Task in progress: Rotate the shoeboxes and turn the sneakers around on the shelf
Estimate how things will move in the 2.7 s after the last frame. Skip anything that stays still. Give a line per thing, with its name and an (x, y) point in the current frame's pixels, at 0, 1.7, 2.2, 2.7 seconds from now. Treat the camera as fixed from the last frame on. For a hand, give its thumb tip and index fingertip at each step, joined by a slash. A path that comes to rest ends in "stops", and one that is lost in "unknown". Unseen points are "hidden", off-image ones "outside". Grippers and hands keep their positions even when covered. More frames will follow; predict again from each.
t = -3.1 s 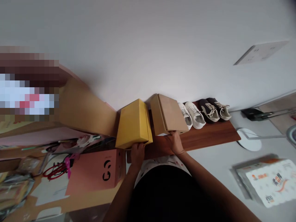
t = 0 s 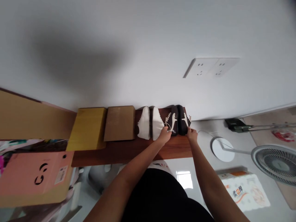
yellow shoebox: (87, 129) (86, 130) (89, 129) (80, 134)
black sneaker with cream laces: (172, 120) (164, 124) stops
black sneaker with cream laces: (184, 120) (174, 124) stops
right hand: (189, 127)/(189, 130) (97, 137)/(102, 137) unknown

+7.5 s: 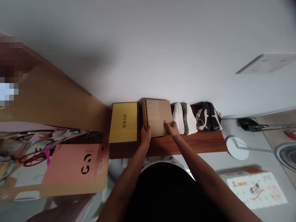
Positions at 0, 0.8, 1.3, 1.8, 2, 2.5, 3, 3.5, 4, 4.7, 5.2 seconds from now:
left hand: (149, 125)/(146, 125) (152, 130)/(146, 123) (154, 132)/(148, 126) (149, 132)/(148, 133) (148, 132)/(144, 131) (146, 131)/(143, 130) (146, 129)/(143, 127) (157, 131)/(150, 126) unknown
right hand: (165, 123)/(171, 121) (159, 132)/(157, 126) (162, 134)/(160, 126) (173, 133)/(173, 125) (172, 134)/(171, 127) (167, 131)/(165, 128) (165, 128)/(164, 126) (178, 129)/(177, 126) (188, 132)/(189, 129) (189, 130)/(189, 129) (188, 129)/(187, 129)

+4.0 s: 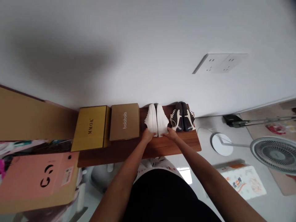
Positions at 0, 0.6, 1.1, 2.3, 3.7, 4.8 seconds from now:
brown shoebox: (125, 121) (125, 121) (125, 121) (125, 121) (125, 121) (129, 127)

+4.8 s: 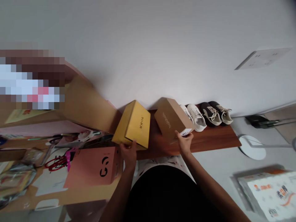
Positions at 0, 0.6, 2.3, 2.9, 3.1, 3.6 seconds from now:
brown shoebox: (173, 120) (167, 119) (166, 117) stops
right hand: (176, 132)/(183, 130) (168, 139)/(165, 139) (212, 123)/(210, 121) (233, 117)/(230, 121) (231, 118)/(226, 121) (218, 127)/(216, 126)

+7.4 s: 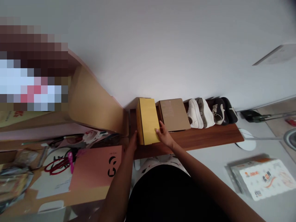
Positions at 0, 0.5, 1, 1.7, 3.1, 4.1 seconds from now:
brown shoebox: (174, 115) (174, 115) (174, 115) (174, 115) (171, 112) (181, 114)
right hand: (156, 130)/(159, 122) (156, 131)/(154, 128) (153, 131)/(154, 125) (178, 124)/(176, 120) (183, 123)/(177, 119) (194, 124)/(191, 116)

